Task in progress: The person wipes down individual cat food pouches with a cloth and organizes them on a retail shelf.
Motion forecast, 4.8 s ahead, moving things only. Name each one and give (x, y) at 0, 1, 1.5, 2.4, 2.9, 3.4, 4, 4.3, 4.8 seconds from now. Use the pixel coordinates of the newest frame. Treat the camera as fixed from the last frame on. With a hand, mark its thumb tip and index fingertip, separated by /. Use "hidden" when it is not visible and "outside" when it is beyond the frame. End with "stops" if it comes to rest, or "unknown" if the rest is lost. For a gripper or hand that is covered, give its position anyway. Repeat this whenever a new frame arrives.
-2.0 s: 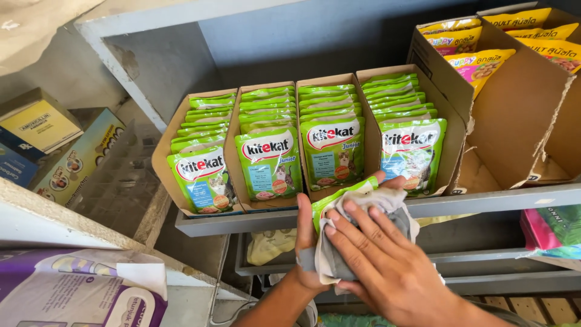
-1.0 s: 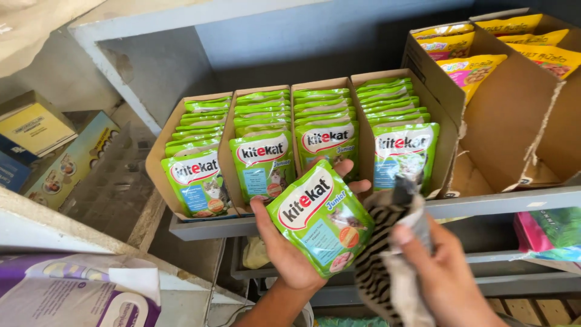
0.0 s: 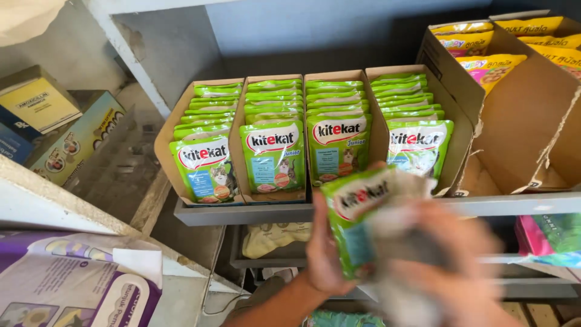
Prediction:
green Kitekat Junior cat food pouch: (360, 216) (342, 202) (355, 195) (334, 210) (338, 233) (362, 197) (360, 196) (337, 207) (334, 203)
grey and striped wiping cloth: (409, 254) (356, 255) (362, 240) (366, 255) (377, 238) (364, 248) (365, 246) (356, 263) (364, 251)
left hand: (306, 189)/(374, 169) (290, 180)/(368, 159) (313, 195)/(389, 173) (279, 191)/(360, 154) (302, 204)/(377, 191) (311, 213)/(403, 192) (317, 204)/(401, 197) (283, 190)/(374, 164) (267, 191)/(358, 157)
right hand: (384, 302)/(382, 252) (346, 299)/(332, 256) (354, 278)/(349, 228) (347, 279)/(354, 235) (360, 260)/(368, 216) (351, 274)/(356, 224) (350, 268)/(356, 223) (336, 295)/(334, 253) (331, 290)/(325, 250)

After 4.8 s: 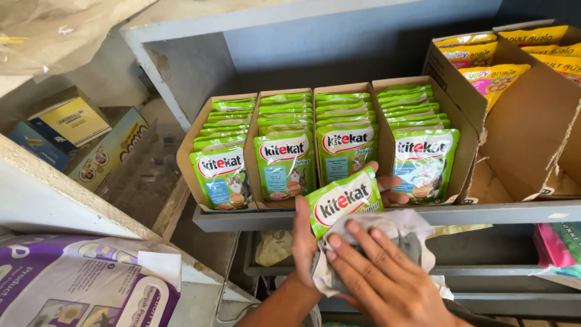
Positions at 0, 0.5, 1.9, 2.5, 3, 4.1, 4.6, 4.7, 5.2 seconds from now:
green Kitekat Junior cat food pouch: (346, 204) (335, 206) (333, 201) (331, 201) (342, 203) (470, 203) (427, 213) (417, 213) (368, 201)
grey and striped wiping cloth: (374, 253) (375, 261) (363, 268) (372, 251) (474, 231) (494, 281) (466, 288) (451, 281) (397, 253)
left hand: (283, 191)/(369, 162) (292, 187)/(347, 154) (280, 184)/(352, 153) (283, 185)/(350, 157) (298, 189)/(364, 162) (395, 167)/(502, 148) (354, 169)/(475, 158) (344, 170)/(466, 161) (298, 178)/(401, 151)
right hand: (342, 290)/(336, 250) (348, 296)/(340, 257) (364, 293)/(353, 255) (374, 283)/(364, 241) (475, 255)/(495, 217) (480, 299)/(477, 263) (458, 310)/(440, 263) (453, 291)/(432, 251) (396, 300)/(378, 247)

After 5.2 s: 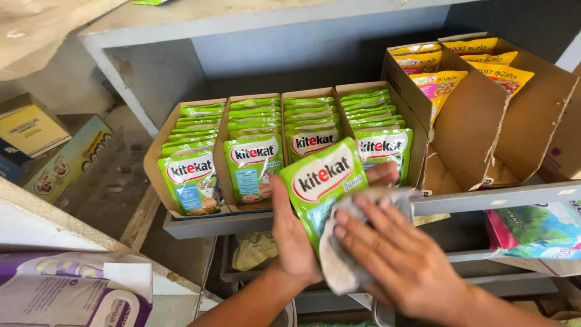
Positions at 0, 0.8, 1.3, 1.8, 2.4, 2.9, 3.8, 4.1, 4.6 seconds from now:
green Kitekat Junior cat food pouch: (327, 193) (355, 183) (349, 183) (343, 179) (365, 176) (321, 176) (364, 172) (366, 174) (343, 187)
grey and striped wiping cloth: (359, 241) (362, 238) (385, 204) (361, 233) (394, 239) (397, 237) (358, 227) (364, 228) (384, 208)
left hand: (260, 174)/(355, 144) (303, 172)/(385, 163) (310, 170)/(379, 161) (293, 159)/(378, 148) (327, 175)/(341, 132) (256, 162)/(323, 120) (306, 174)/(393, 163) (309, 174)/(397, 163) (302, 173)/(385, 160)
right hand: (360, 286)/(340, 236) (355, 268)/(343, 214) (366, 255)/(357, 197) (353, 259)/(339, 210) (385, 227)/(397, 202) (423, 199)/(409, 206) (345, 260)/(348, 205) (346, 266)/(346, 202) (356, 251)/(362, 184)

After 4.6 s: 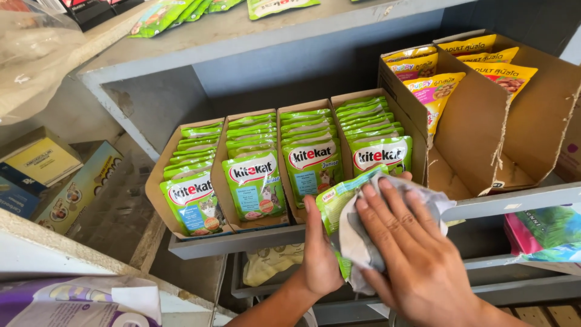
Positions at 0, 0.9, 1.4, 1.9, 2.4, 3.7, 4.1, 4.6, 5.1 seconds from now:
green Kitekat Junior cat food pouch: (343, 207) (361, 193) (351, 197) (346, 219) (352, 201) (342, 196) (329, 193) (308, 196) (310, 197)
grey and striped wiping cloth: (386, 227) (370, 241) (379, 238) (382, 227) (375, 257) (363, 234) (359, 253) (361, 243) (353, 264)
left hand: (300, 195)/(385, 177) (309, 191)/(398, 188) (308, 193)/(391, 189) (299, 192)/(381, 180) (304, 183)/(388, 176) (304, 184)/(366, 162) (293, 180)/(343, 149) (256, 181)/(311, 142) (252, 182)/(304, 141)
right hand: (361, 272)/(361, 204) (357, 281)/(351, 217) (359, 283)/(355, 218) (373, 267)/(370, 206) (361, 301)/(342, 241) (356, 286)/(343, 223) (349, 302)/(325, 243) (357, 286)/(341, 229) (356, 292)/(343, 237)

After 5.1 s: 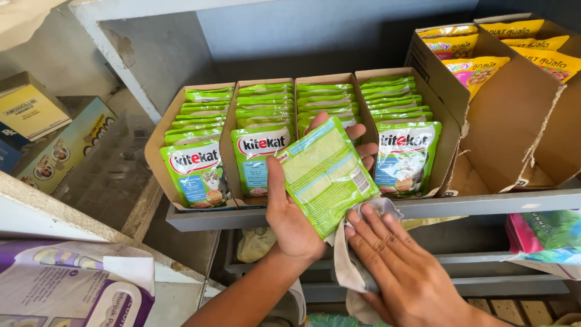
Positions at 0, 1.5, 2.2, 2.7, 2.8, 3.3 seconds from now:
green Kitekat Junior cat food pouch: (327, 177) (401, 169) (336, 190) (183, 157) (249, 161) (343, 156)
grey and striped wiping cloth: (363, 253) (414, 257) (390, 259) (359, 280) (355, 295) hidden
left hand: (263, 155)/(324, 114) (336, 189)/(343, 125) (303, 189)/(298, 157) (158, 176)/(114, 170) (225, 171)/(198, 154) (329, 158)/(331, 141)
right hand: (363, 280)/(357, 223) (426, 224)/(421, 209) (385, 242)/(375, 226) (357, 290)/(348, 256) (361, 299)/(348, 271) outside

